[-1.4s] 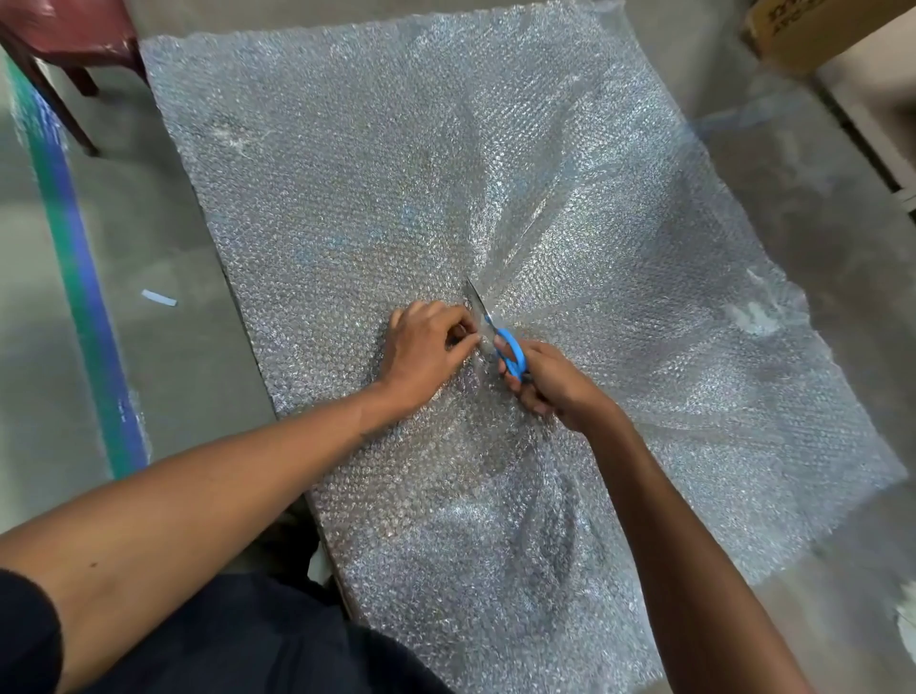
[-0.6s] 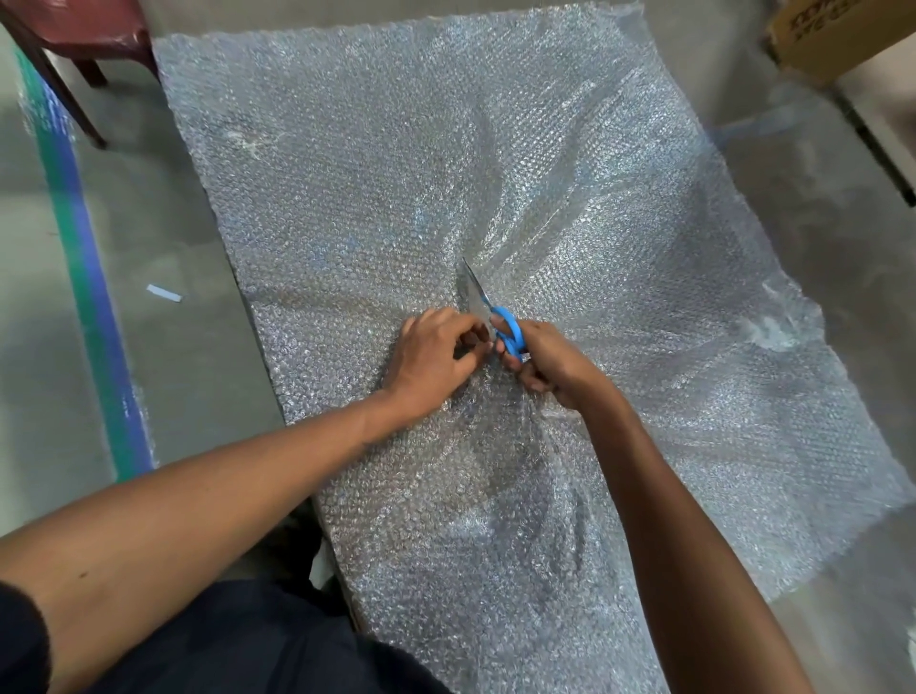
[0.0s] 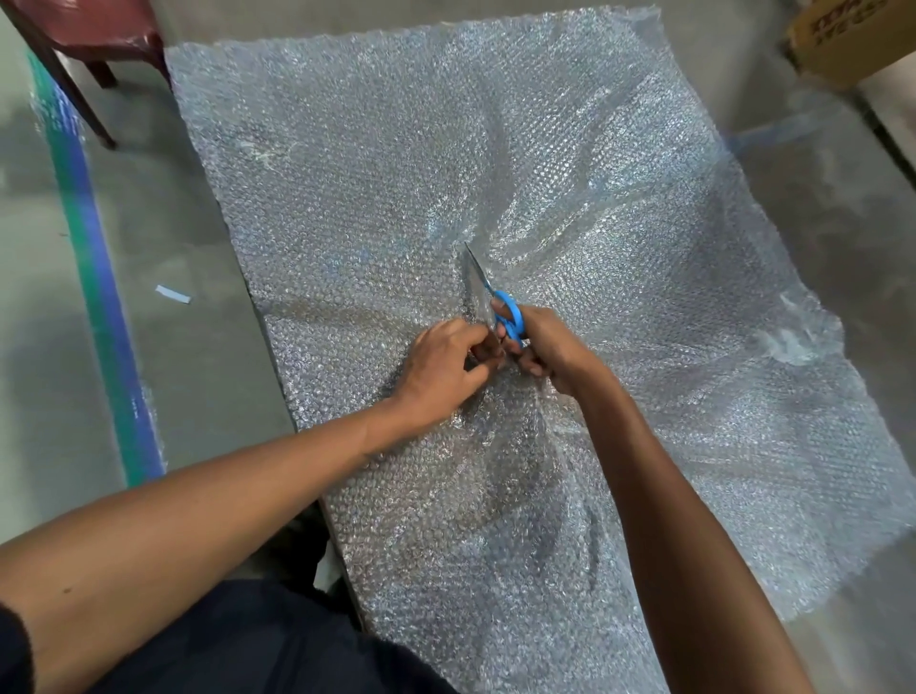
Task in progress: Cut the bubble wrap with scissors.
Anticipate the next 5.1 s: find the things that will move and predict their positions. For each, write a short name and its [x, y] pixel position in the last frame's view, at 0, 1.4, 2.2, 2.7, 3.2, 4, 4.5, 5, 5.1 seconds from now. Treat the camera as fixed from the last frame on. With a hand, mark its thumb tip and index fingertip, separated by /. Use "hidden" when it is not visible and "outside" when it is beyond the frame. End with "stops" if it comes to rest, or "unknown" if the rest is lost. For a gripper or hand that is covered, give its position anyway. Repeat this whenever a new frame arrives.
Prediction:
blue-handled scissors: [499, 302] [474, 262] [456, 216] [447, 198] [438, 185] [429, 172] [429, 167] [417, 146] [416, 144]
wide bubble wrap sheet: [673, 322] [646, 295] [632, 272] [629, 266] [626, 258] [621, 254] [619, 246] [600, 225] [599, 224]
long bubble wrap strip: [386, 365] [378, 347] [382, 340] [378, 339] [374, 331] [367, 345] [367, 333] [357, 316] [356, 313]
left hand: [492, 363]/[489, 348] [443, 271]/[439, 259] [427, 269]/[437, 237] [423, 262]/[432, 239] [421, 250]/[420, 238] [390, 162]/[382, 141] [396, 155]/[393, 146] [392, 144]/[393, 137] [392, 148]/[394, 138]
right hand: [498, 301]/[498, 336] [471, 261]/[473, 295] [455, 214]/[452, 246] [446, 196]/[442, 228] [440, 180]/[437, 219] [427, 168]/[427, 207] [429, 164]/[427, 199] [418, 144]/[418, 177] [419, 138]/[413, 172]

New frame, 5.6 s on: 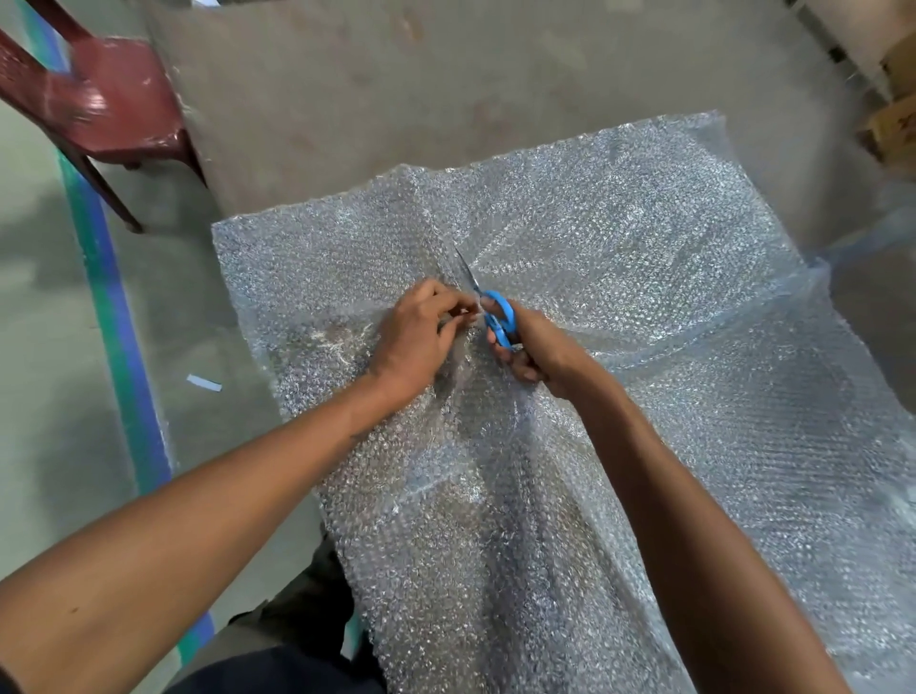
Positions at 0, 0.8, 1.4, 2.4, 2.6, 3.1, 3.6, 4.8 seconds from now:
blue-handled scissors: [490, 306] [474, 277] [462, 255] [445, 228] [444, 228] [429, 204] [417, 195] [522, 293]
wide bubble wrap sheet: [730, 429] [723, 423] [717, 413] [675, 368] stops
long bubble wrap strip: [444, 522] [441, 519] [441, 521] [436, 509] [430, 509] [433, 501] [435, 500] [438, 473]
left hand: [465, 322]/[471, 304] [448, 315]/[460, 288] [445, 315]/[456, 295] [413, 219]/[388, 174] [416, 224]/[381, 169] [419, 232]/[380, 165] [417, 238]/[378, 168] [466, 245]/[453, 200]
right hand: [492, 297]/[486, 342] [479, 273]/[472, 313] [465, 247]/[465, 290] [450, 220]/[450, 264] [445, 225]/[449, 264] [434, 202]/[435, 241] [417, 187]/[421, 230] [517, 299]/[524, 322]

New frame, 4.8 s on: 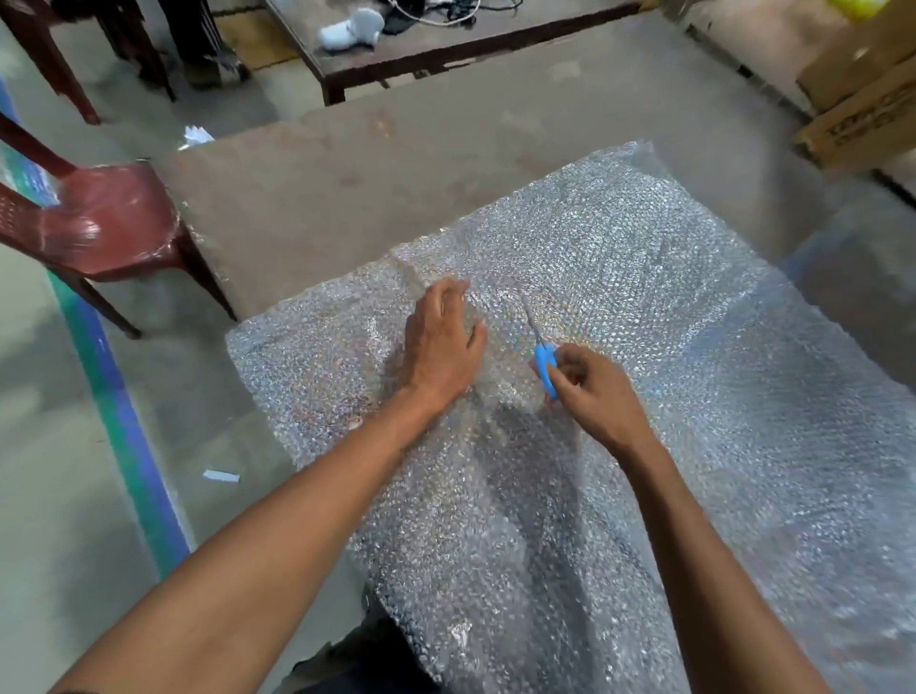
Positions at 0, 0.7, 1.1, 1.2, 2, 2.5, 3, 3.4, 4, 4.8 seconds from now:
blue-handled scissors: [542, 355] [654, 403] [832, 506] [830, 520] [891, 490] outside outside outside outside outside
wide bubble wrap sheet: [716, 393] [768, 434] [764, 447] [756, 438] [786, 416] [819, 416] [776, 406] stops
long bubble wrap strip: [479, 529] [451, 554] [451, 554] [451, 554] [451, 554] [451, 554] [449, 539] [468, 514] [505, 494] [519, 460]
left hand: [482, 319]/[462, 280] [624, 383]/[605, 324] [695, 379]/[693, 334] [708, 400]/[705, 351] [755, 402]/[752, 339] [788, 410]/[789, 349] outside/[726, 608] outside/[707, 637] outside/[750, 680] outside
right hand: [540, 362]/[549, 380] [657, 423]/[663, 406] [824, 525]/[836, 523] [827, 536]/[839, 532] [889, 505]/[890, 497] [913, 535]/outside outside outside outside outside

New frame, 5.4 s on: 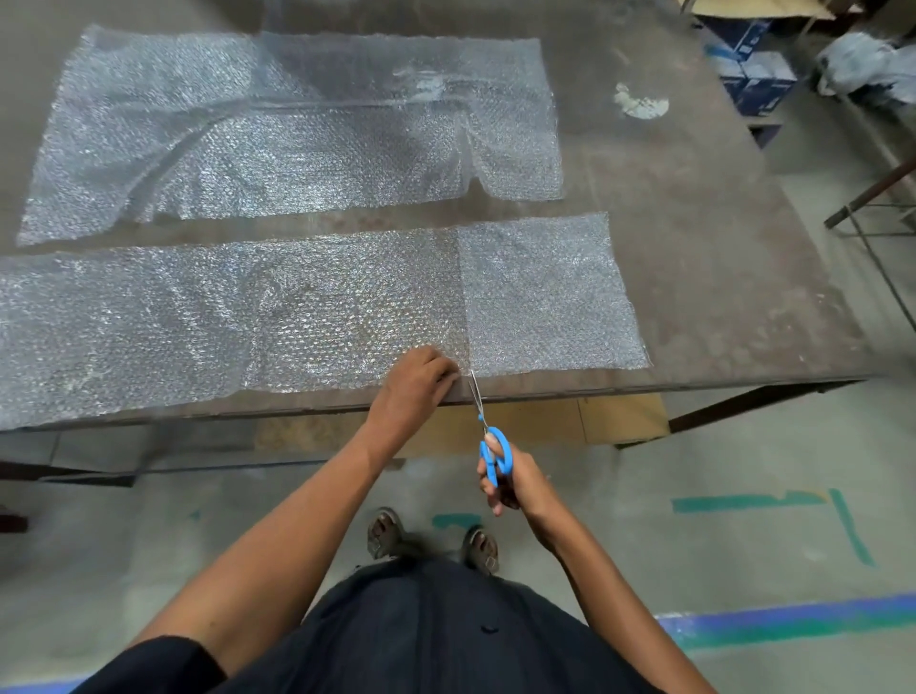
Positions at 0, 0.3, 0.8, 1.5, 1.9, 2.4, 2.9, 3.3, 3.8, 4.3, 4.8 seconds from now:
blue-handled scissors: [490, 436] [484, 432] [476, 419] [473, 414] [469, 402] [467, 381] [465, 363] [461, 358] [461, 338] [460, 325] [460, 319]
left hand: [453, 375]/[451, 369] [456, 376]/[454, 372] [456, 376]/[451, 373] [452, 375]/[448, 371] [454, 375]/[448, 372] [450, 377]/[444, 374] [446, 376]/[440, 374] [444, 374]/[437, 373] [444, 371]/[436, 373] [437, 362]/[432, 367] [431, 359]/[428, 363]
right hand: [482, 435]/[478, 475] [480, 430]/[472, 468] [470, 421]/[461, 453] [464, 413]/[457, 447] [460, 401]/[456, 431] [460, 379]/[455, 410] [461, 358]/[454, 390] [457, 353]/[450, 383] [454, 338]/[451, 366] [456, 320]/[451, 355] [459, 314]/[453, 348]

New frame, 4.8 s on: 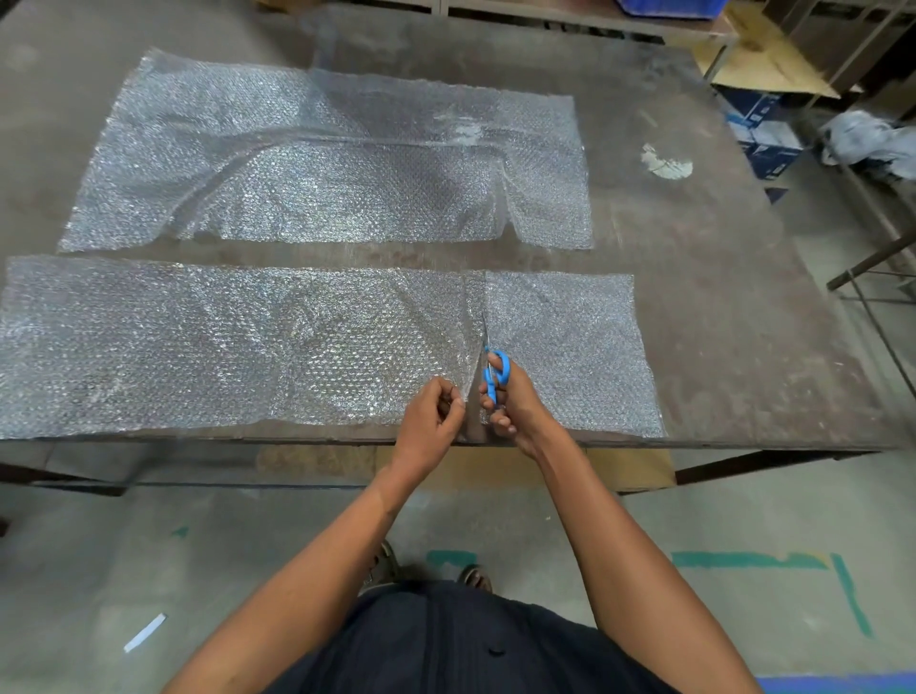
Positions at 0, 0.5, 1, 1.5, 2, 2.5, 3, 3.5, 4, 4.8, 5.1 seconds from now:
blue-handled scissors: [492, 361] [487, 350] [486, 333] [490, 312] [492, 302] [496, 295] [532, 343] [583, 364] [613, 373] [655, 376] [671, 379]
long bubble wrap strip: [308, 345] [310, 346] [311, 347] [315, 349] [309, 348] [294, 349] [248, 347] [255, 349] [276, 350] [350, 357] [350, 357]
small bubble wrap squares: [570, 352] [570, 352] [570, 352] [570, 352] [570, 352] [570, 352] [572, 352] [618, 364] [654, 374] [695, 380] [702, 381]
left hand: [461, 398]/[457, 402] [460, 402]/[455, 407] [461, 403]/[455, 409] [459, 404]/[455, 410] [458, 402]/[455, 409] [457, 397]/[451, 409] [483, 360]/[479, 351] [514, 377]/[497, 331] [522, 345]/[496, 346] [601, 362]/[583, 352] [635, 376]/[593, 370]
right hand: [492, 356]/[483, 389] [483, 347]/[476, 376] [479, 333]/[476, 358] [482, 307]/[477, 337] [486, 296]/[480, 329] [494, 294]/[489, 320] [533, 355]/[542, 345] [586, 377]/[593, 366] [617, 389]/[620, 376] [659, 392]/[659, 380] [674, 393]/[674, 383]

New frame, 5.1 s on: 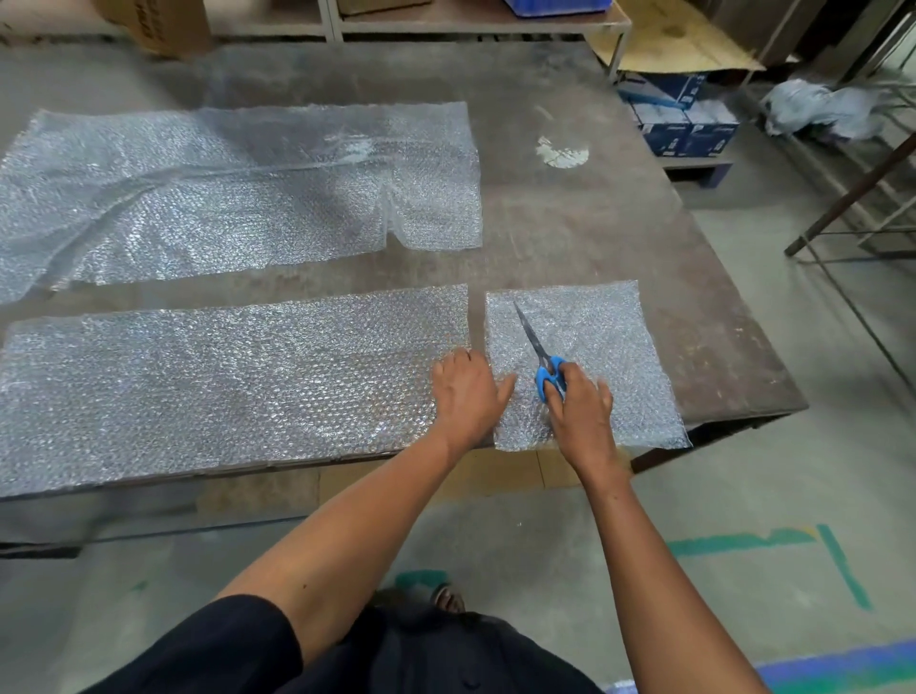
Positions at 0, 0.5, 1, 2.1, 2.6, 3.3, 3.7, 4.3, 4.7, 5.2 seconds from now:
blue-handled scissors: [547, 366] [574, 364] [482, 317] [367, 354] [367, 373] [327, 429] [303, 487] [297, 525] [301, 498] [303, 496]
small bubble wrap squares: [578, 365] [587, 368] [477, 322] [399, 354] [409, 364] stops
left hand: [513, 368]/[477, 367] [535, 373]/[516, 375] [426, 350]/[397, 319] [344, 369]/[318, 327] [350, 369]/[337, 344] [300, 405]/[303, 390] [300, 460]/[302, 445] [295, 450]/[295, 445] [293, 447]/[291, 442] [289, 443]/[284, 441]
right hand: [548, 381]/[553, 370] [577, 378]/[586, 370] [470, 337]/[481, 330] [360, 363]/[380, 353] [363, 394]/[378, 380] [322, 437]/[328, 464] [294, 485]/[293, 527] [289, 527]/[283, 570] [295, 499]/[286, 536] [291, 497]/[290, 533]

